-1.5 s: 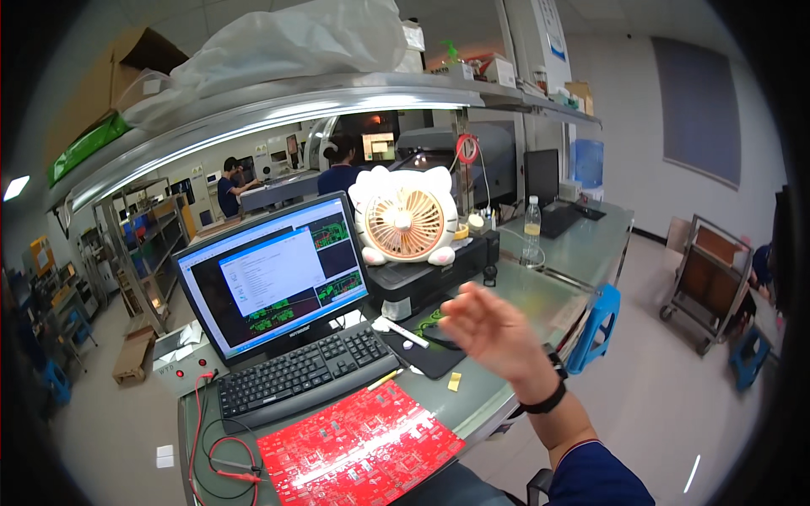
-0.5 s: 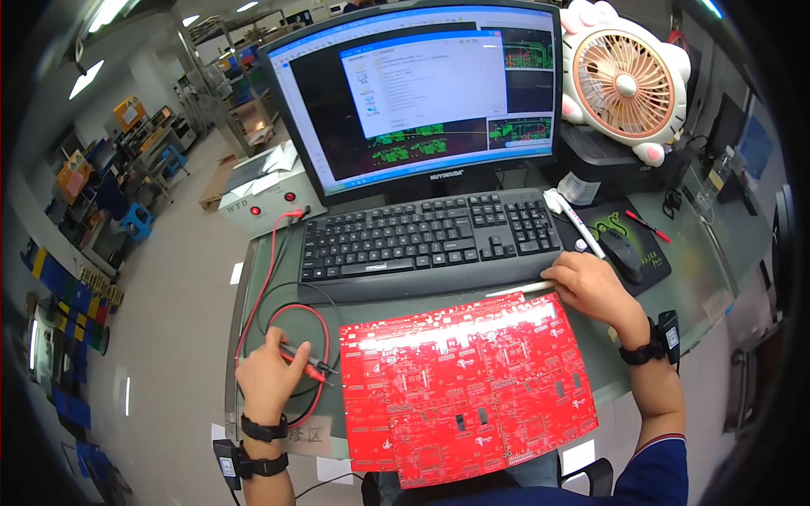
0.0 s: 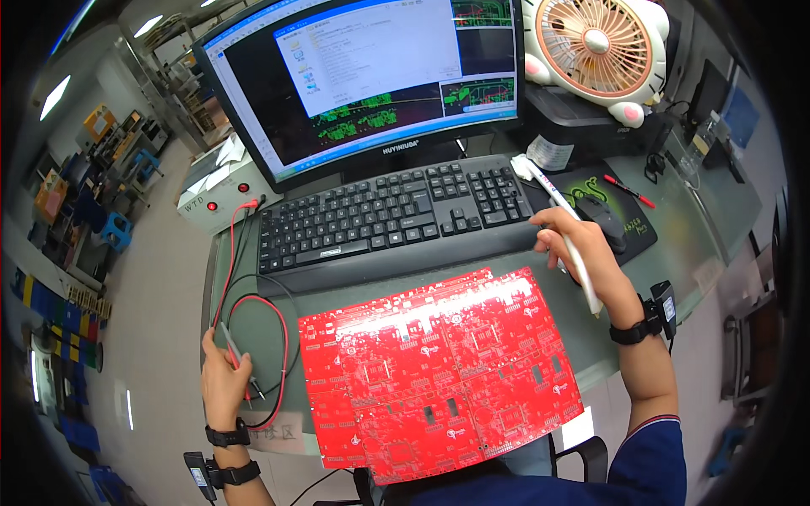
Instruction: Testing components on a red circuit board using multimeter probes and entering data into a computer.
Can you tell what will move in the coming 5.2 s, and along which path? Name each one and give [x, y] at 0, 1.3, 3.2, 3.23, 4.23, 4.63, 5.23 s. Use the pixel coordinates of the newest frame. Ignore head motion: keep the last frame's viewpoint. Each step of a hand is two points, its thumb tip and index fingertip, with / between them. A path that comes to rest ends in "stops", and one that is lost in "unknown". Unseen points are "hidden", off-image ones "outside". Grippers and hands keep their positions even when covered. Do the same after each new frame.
red circuit board panel: [462, 376] [464, 354] [438, 343] [437, 343] [439, 346] [439, 344] [436, 340]
red and grey multimeter probes: [235, 355] [273, 235] [258, 273] [258, 273] [270, 282] [270, 279] [279, 278]
left hand: [242, 359]/[214, 333] [231, 273]/[263, 269] [312, 300]/[301, 287] [314, 301]/[302, 288] [316, 315]/[310, 296] [313, 313]/[306, 296] [314, 319]/[306, 303]

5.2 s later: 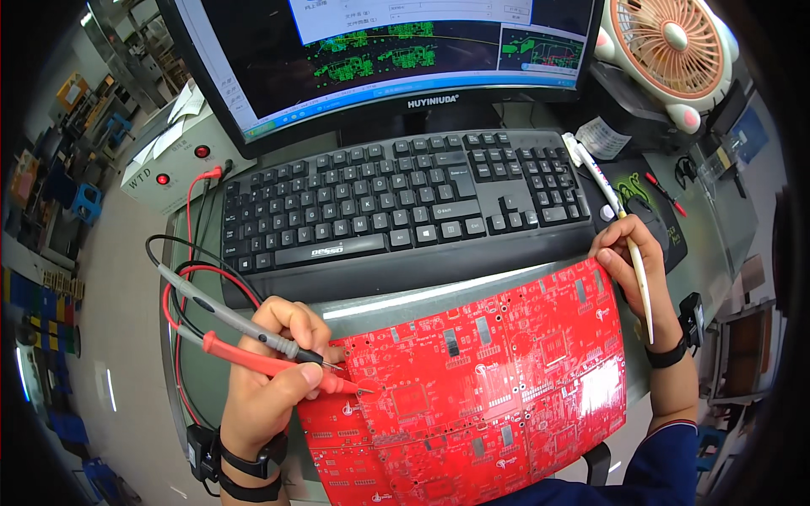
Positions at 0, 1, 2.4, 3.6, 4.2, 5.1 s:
red circuit board panel: [494, 390] [493, 394] [465, 418] [465, 418] [465, 418] [525, 451]
red and grey multimeter probes: [259, 348] [268, 345] [222, 368] [270, 383] [277, 373] [233, 327]
white-handled craft knife: [640, 281] [626, 287] [663, 301] [498, 442] [500, 435] [611, 483]
left hand: [315, 365]/[300, 337] [328, 367]/[312, 338] [265, 391]/[278, 402] [302, 404]/[326, 436] [311, 399]/[334, 434] [232, 293]/[274, 341]
right hand: [599, 252]/[603, 243] [588, 259]/[592, 253] [653, 270]/[614, 239] [482, 467]/[445, 445] [486, 466]/[447, 441] [576, 491]/[559, 495]

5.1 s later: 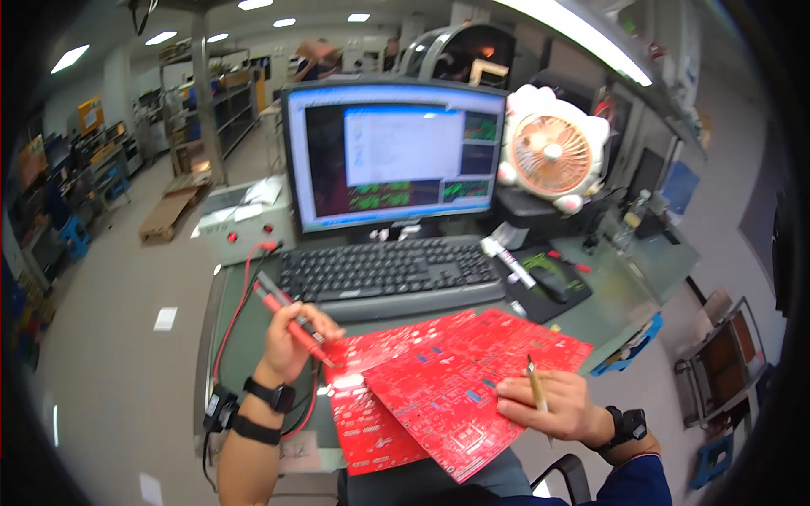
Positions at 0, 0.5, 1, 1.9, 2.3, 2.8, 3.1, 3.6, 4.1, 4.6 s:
red circuit board panel: [471, 386] [538, 296] [542, 304] [439, 385] [427, 381] [423, 364] [424, 363] [431, 373] stops
red and grey multimeter probes: [294, 321] [287, 315] [286, 316] [292, 322] [310, 332] [307, 330] [316, 346] [320, 355] [314, 358] [311, 359]
white-handled craft knife: [538, 392] [622, 369] [615, 381] [497, 421] [507, 375] [515, 288] [518, 289] [514, 299] [507, 316] [510, 326]
left hand: [298, 302]/[319, 331] [287, 298]/[307, 323] [286, 299]/[305, 325] [294, 302]/[315, 327] [326, 328]/[340, 360] [327, 320]/[342, 351] [346, 355]/[354, 356] [353, 376]/[353, 372] [343, 380]/[344, 374] [340, 384]/[342, 376]
right hand: [518, 410]/[502, 402] [611, 336]/[603, 315] [606, 348]/[599, 327] [479, 453]/[466, 435] [508, 408]/[481, 369] [510, 286]/[503, 293] [514, 283]/[508, 292] [507, 299]/[503, 303] [498, 334]/[491, 328] [490, 346]/[489, 343]

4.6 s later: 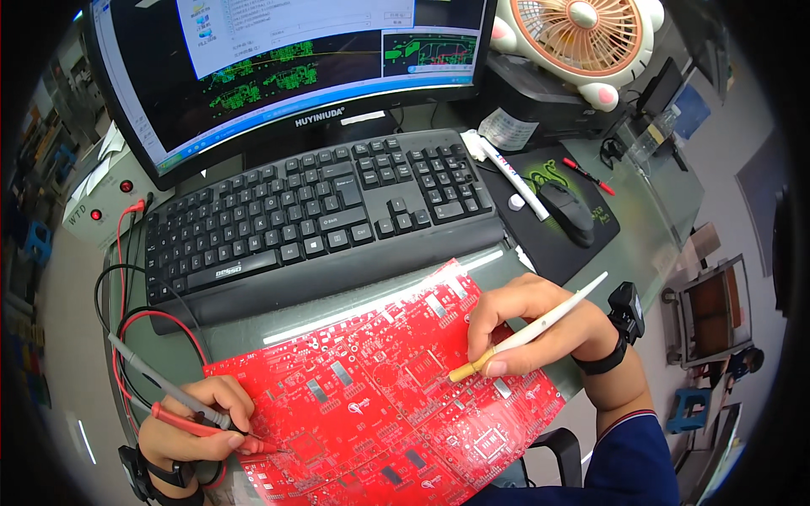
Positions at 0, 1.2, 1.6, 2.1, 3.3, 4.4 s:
red and grey multimeter probes: [190, 412] [202, 396] [203, 395] hidden [179, 391] [172, 412]
white-handled craft knife: [525, 331] [393, 444] [393, 444] [394, 444] [514, 247] [463, 240]
left hand: [241, 441]/[241, 427] [259, 433]/[261, 417] [261, 433]/[263, 419] unknown
right hand: [486, 372]/[483, 361] [381, 460]/[354, 447] [382, 460]/[357, 447] [381, 461]/[357, 448] [476, 240]/[475, 221] [433, 236]/[427, 209]

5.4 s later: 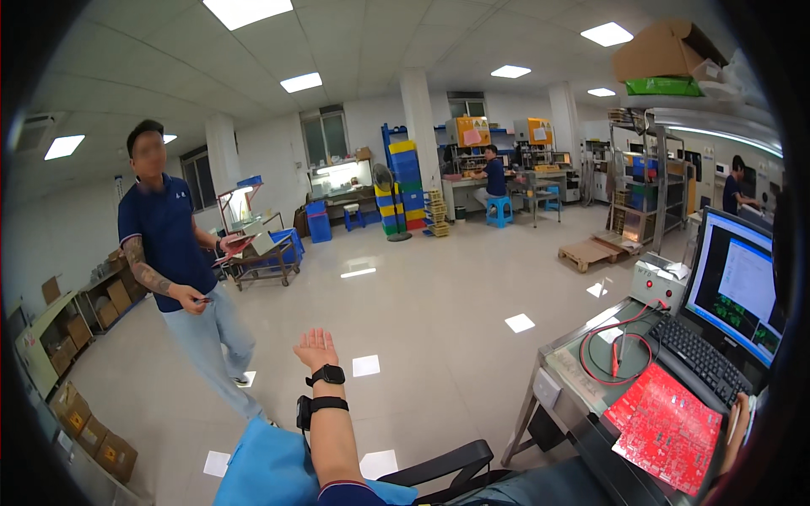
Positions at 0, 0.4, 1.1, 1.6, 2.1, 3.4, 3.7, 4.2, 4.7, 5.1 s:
white-handled craft knife: hidden hidden [730, 431] [723, 431] [658, 478] hidden hidden hidden hidden hidden
small USB flash drive: hidden [307, 332] [424, 371] [507, 385] [530, 393] [598, 413] [557, 397] [502, 373] [500, 392] [516, 406]
left hand: [292, 346]/[304, 332] [290, 347]/[300, 329] [424, 357]/[424, 358] [509, 365]/[512, 369] [533, 374]/[541, 375] [618, 404]/[609, 416] [592, 381]/[579, 402] [510, 353]/[512, 362] [495, 390]/[494, 388] [513, 406]/[516, 406]
right hand: [736, 410]/[737, 400] [736, 411]/[737, 402] [731, 413]/[736, 402] [718, 413]/[722, 406] [655, 470]/[660, 453] unknown

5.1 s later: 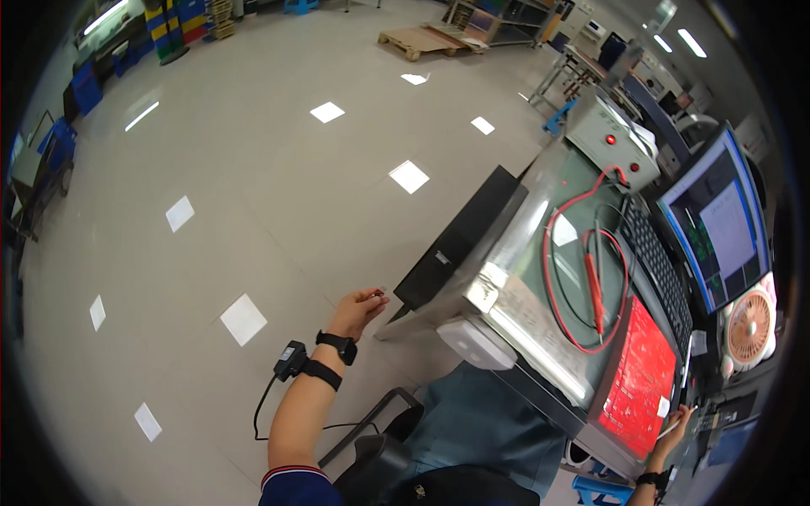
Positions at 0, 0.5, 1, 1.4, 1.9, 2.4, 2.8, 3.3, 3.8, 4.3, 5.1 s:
small USB flash drive: [380, 293] [417, 278] [424, 277] [420, 276] [417, 278] [420, 279] [421, 278] [418, 274] [418, 276] [420, 276] hidden
left hand: [378, 296]/[379, 291] [417, 283]/[413, 280] [425, 279]/[420, 278] [418, 277]/[417, 280] [417, 284]/[416, 282] [419, 284]/[417, 284] [419, 282]/[417, 283] [414, 276]/[416, 278] [417, 281]/[413, 277] [421, 282]/[414, 278] [373, 274]/[377, 275]

